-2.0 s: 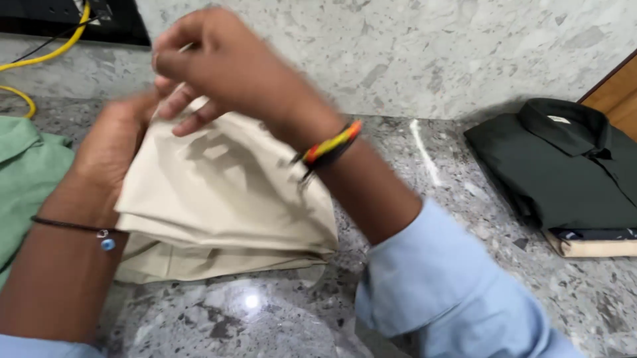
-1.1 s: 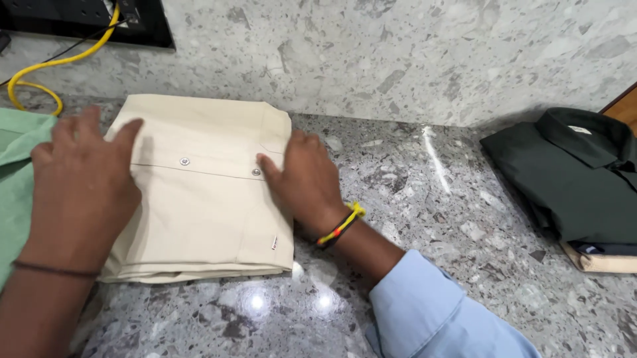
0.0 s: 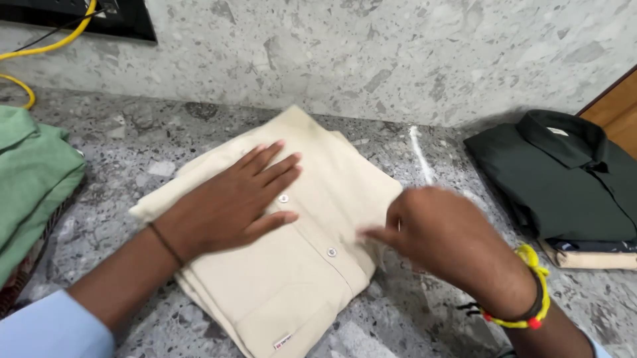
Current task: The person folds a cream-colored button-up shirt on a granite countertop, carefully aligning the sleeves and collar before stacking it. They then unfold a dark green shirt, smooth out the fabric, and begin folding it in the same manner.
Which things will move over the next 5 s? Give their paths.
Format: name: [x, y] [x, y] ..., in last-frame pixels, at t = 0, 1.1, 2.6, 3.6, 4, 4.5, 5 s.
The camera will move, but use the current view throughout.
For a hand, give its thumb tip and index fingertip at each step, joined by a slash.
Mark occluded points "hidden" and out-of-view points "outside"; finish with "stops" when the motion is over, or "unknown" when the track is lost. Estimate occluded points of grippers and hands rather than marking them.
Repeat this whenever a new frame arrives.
cream button-up shirt: [284, 227] [315, 234] [338, 180] [355, 190] [353, 190] [345, 182] [343, 180]
left hand: [290, 211]/[289, 166] [317, 232]/[308, 183] [375, 170]/[341, 141] [278, 103]/[302, 123] [291, 145]/[271, 148] [285, 125]/[270, 128] [269, 111]/[268, 127]
right hand: [357, 239]/[394, 249] [317, 217]/[316, 174] [392, 151]/[387, 156] [284, 111]/[337, 127] [407, 147]/[448, 161] [422, 118]/[425, 121] [411, 131]/[420, 141]

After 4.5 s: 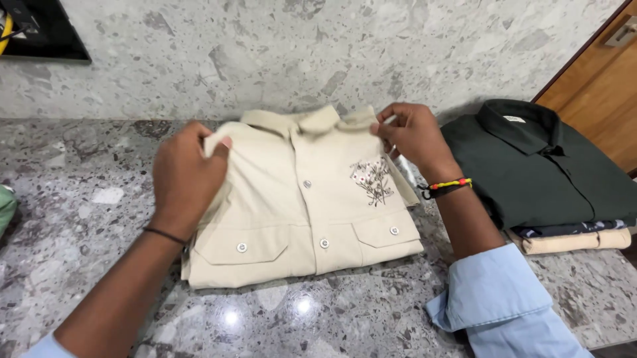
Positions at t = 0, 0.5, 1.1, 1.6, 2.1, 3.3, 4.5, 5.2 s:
left hand: [231, 145]/[216, 149] [212, 133]/[215, 148] [226, 146]/[222, 168] [227, 162]/[222, 170] [220, 154]/[217, 166] [280, 186]/[276, 149] [283, 180]/[262, 149] [219, 125]/[216, 124]
right hand: [371, 126]/[375, 128] [360, 140]/[371, 149] [375, 158]/[374, 167] [371, 156]/[361, 154] [370, 148]/[369, 165] [285, 187]/[285, 156] [301, 185]/[306, 153] [364, 136]/[372, 141]

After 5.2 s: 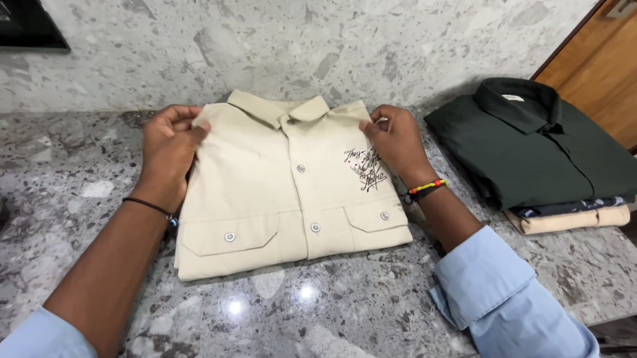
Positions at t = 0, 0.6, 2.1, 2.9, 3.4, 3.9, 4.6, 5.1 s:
left hand: [208, 116]/[205, 114] [214, 104]/[213, 122] [215, 102]/[202, 114] [290, 173]/[285, 133] [276, 171]/[249, 143] [216, 186]/[191, 195] [213, 215]/[191, 224] [215, 192]/[188, 210]
right hand: [362, 124]/[371, 128] [353, 126]/[356, 117] [354, 106]/[357, 104] [307, 167]/[321, 134] [311, 169]/[341, 140] [364, 167]/[392, 177] [386, 197]/[402, 208] [375, 167]/[405, 185]

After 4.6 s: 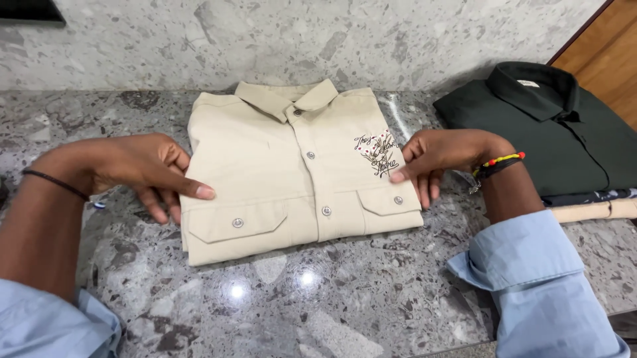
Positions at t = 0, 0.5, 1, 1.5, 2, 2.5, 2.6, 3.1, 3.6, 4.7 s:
left hand: [215, 191]/[192, 201] [217, 169]/[189, 187] [211, 117]/[192, 144] [247, 110]/[224, 77] [298, 154]/[292, 119] [296, 165]/[286, 124] [294, 164]/[270, 130] [279, 147]/[266, 116] [306, 168]/[301, 135] [308, 167]/[300, 135]
right hand: [395, 178]/[412, 190] [385, 146]/[416, 166] [373, 119]/[389, 145] [328, 128]/[348, 97] [306, 158]/[305, 121] [302, 166]/[302, 125] [304, 162]/[320, 123] [322, 142]/[330, 116] [310, 154]/[314, 129] [318, 154]/[315, 145]

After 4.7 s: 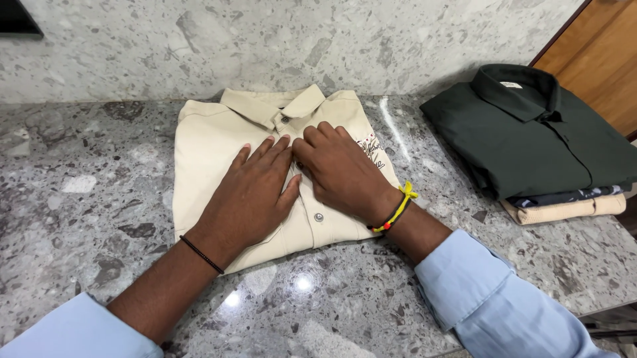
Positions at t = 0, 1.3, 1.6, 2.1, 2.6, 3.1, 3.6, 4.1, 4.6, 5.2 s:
left hand: [297, 180]/[287, 149] [304, 189]/[288, 143] [297, 172]/[277, 128] [183, 101]/[170, 111] [186, 96]/[191, 100] [189, 98]/[197, 101] [198, 87]/[202, 68] [278, 135]/[278, 94] [274, 128]/[247, 89] [278, 167]/[258, 134]
right hand: [305, 167]/[302, 159] [317, 164]/[327, 130] [314, 149]/[325, 117] [294, 136]/[305, 114] [178, 141]/[210, 140] [195, 136]/[213, 145] [223, 112]/[232, 104] [290, 143]/[292, 106] [295, 135]/[301, 106] [311, 161]/[321, 131]

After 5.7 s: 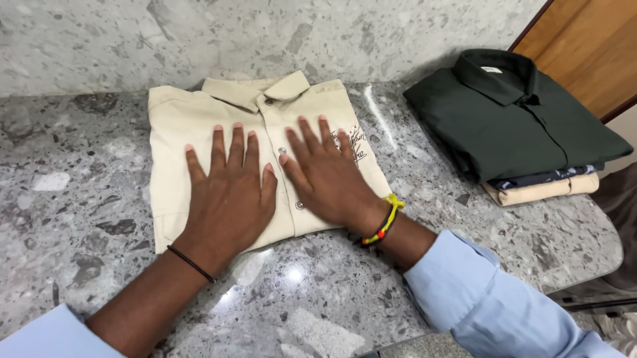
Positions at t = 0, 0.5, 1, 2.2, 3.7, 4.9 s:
cream button-up shirt: [267, 164] [267, 164] [273, 172] outside hidden outside
dark green shirt: [515, 121] [515, 121] [515, 121] [515, 121] [515, 121] [258, 177]
left hand: [269, 169]/[247, 134] [248, 158]/[230, 126] [193, 150]/[180, 161] unknown
right hand: [286, 162]/[292, 128] [291, 151]/[299, 118] [333, 141]/[346, 150] outside [518, 202]/[509, 136] [326, 129]/[365, 124]

